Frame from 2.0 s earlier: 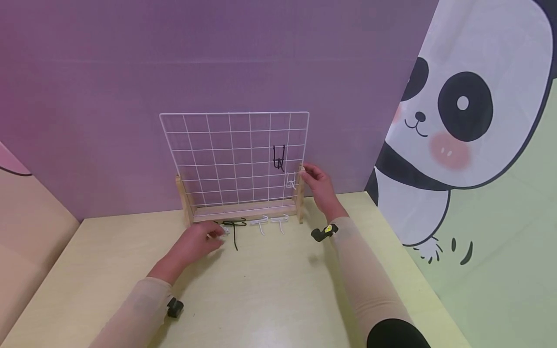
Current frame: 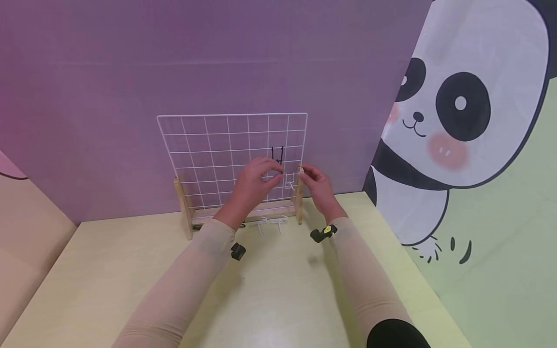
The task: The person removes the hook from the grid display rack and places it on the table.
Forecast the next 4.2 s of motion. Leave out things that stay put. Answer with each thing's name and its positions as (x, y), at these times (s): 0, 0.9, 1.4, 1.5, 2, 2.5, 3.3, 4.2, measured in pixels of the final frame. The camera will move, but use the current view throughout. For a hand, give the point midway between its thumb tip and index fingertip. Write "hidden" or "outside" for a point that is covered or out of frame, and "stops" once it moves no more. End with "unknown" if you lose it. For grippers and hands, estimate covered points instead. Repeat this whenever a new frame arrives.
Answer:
black wire hook: (278, 159) (276, 160) (276, 157) (275, 157) (273, 159) (270, 170) (255, 195) (250, 209)
left hand: (276, 175) (274, 168) (273, 165) (273, 165) (269, 166) (262, 172) (248, 191) (242, 210)

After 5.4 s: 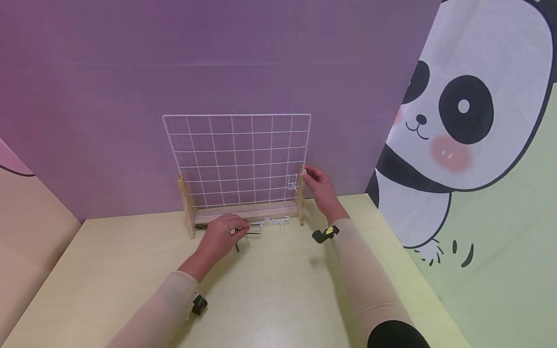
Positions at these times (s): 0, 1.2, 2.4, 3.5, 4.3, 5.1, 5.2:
black wire hook: (249, 229) (249, 231) (250, 232) (250, 233) (252, 243) stops
left hand: (243, 227) (245, 237) (245, 245) (246, 247) (268, 217) (288, 193) (289, 193)

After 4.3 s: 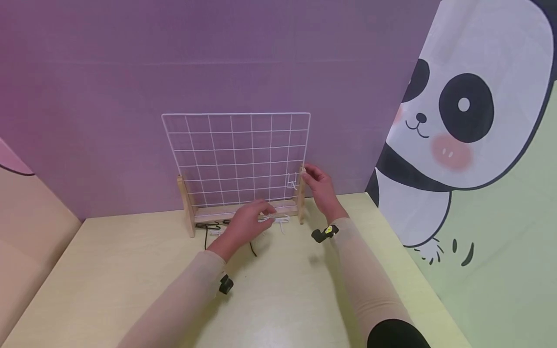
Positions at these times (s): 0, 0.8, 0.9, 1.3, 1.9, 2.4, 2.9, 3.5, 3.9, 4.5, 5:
white wire hook: (292, 184) (292, 184) (292, 184) (292, 184) (292, 181) (291, 178) (286, 184) (281, 196) (278, 200) (275, 207) (274, 215)
left hand: (268, 216) (288, 192) (288, 192) (288, 190) (287, 187) (287, 183) (280, 189) (272, 199) (269, 203) (267, 208) (266, 215)

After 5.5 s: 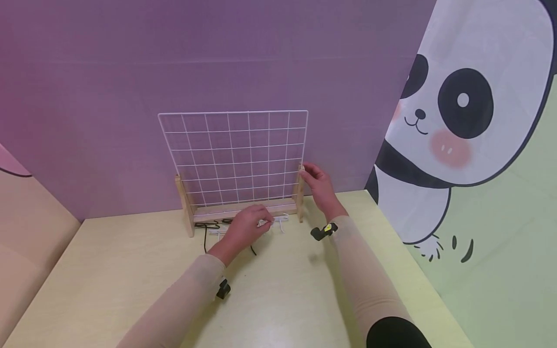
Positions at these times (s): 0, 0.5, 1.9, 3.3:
white wire hook: (272, 221) (272, 228) (275, 233) (277, 234)
left hand: (265, 222) (264, 227) (268, 240) (268, 242)

